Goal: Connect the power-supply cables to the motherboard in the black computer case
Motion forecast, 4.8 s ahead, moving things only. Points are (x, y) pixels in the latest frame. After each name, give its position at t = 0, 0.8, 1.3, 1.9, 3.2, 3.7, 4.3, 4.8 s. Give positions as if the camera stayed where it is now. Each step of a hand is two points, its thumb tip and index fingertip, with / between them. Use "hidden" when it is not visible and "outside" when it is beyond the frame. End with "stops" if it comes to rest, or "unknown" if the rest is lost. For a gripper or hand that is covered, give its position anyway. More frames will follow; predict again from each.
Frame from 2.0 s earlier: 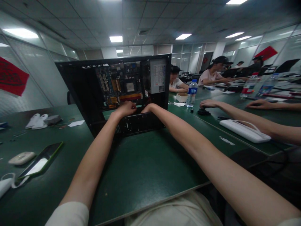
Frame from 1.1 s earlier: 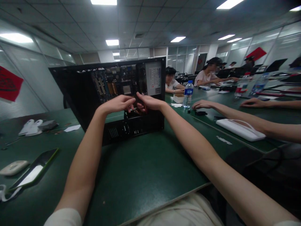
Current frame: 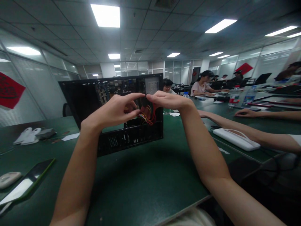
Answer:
multicolored power-supply cable bundle: (147, 113) (146, 116) (147, 115) (147, 115) (143, 118) (137, 114) (139, 121) (135, 119)
left hand: (139, 114)/(146, 97) (141, 120)/(150, 100) (139, 114)/(149, 97) (140, 113)/(147, 101) (137, 115)/(138, 102) (130, 115)/(132, 103) (131, 118)/(133, 111) (129, 114)/(130, 110)
right hand: (143, 98)/(149, 113) (140, 105)/(150, 117) (141, 101)/(147, 116) (139, 105)/(142, 116) (132, 113)/(133, 114) (132, 107)/(126, 98) (133, 115)/(128, 115) (130, 112)/(128, 112)

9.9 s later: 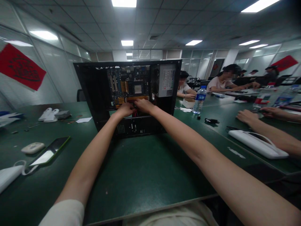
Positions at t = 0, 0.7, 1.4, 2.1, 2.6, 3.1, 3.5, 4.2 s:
left hand: (134, 110)/(135, 112) (134, 107)/(132, 110) (135, 107)/(133, 109) (135, 107)/(133, 108) (134, 105)/(133, 106) (135, 109)/(138, 108) (134, 109)/(138, 108) (134, 110)/(137, 111)
right hand: (137, 107)/(135, 105) (138, 108)/(136, 105) (143, 105)/(141, 105) (144, 105)/(143, 106) (143, 104)/(142, 105) (137, 109)/(137, 111) stops

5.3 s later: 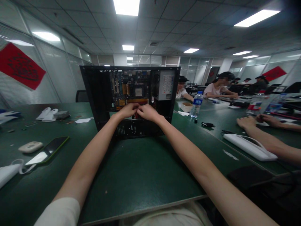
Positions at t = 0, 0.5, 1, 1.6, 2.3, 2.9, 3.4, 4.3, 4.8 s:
multicolored power-supply cable bundle: (136, 114) (137, 113) (140, 114) (140, 110) (150, 104) (145, 114) (146, 113) (149, 113) (150, 112)
left hand: (137, 111)/(141, 110) (135, 110)/(139, 111) (136, 112)/(140, 112) (138, 104)/(139, 110) (137, 110)/(136, 114) (137, 111)/(140, 110) (142, 110)/(147, 99) (142, 111)/(144, 101) (141, 109)/(142, 97)
right hand: (137, 111)/(138, 114) (137, 116)/(138, 119) (137, 119)/(140, 121) (138, 103)/(140, 108) (143, 81)/(144, 86) (145, 108)/(139, 103) (144, 106)/(138, 98) (142, 104)/(137, 99) (142, 106)/(135, 97)

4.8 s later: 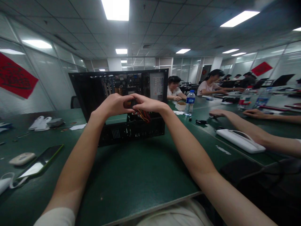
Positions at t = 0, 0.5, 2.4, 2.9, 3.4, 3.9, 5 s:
multicolored power-supply cable bundle: (143, 115) (141, 112) (135, 110) (137, 111) (138, 107) (133, 113) (133, 114)
left hand: (134, 112)/(134, 101) (133, 104)/(133, 97) (131, 103)/(130, 100) (136, 105)/(137, 102) (132, 103)/(132, 101) (131, 112)/(131, 112) (134, 113)/(130, 112)
right hand: (134, 109)/(127, 101) (132, 103)/(128, 96) unknown

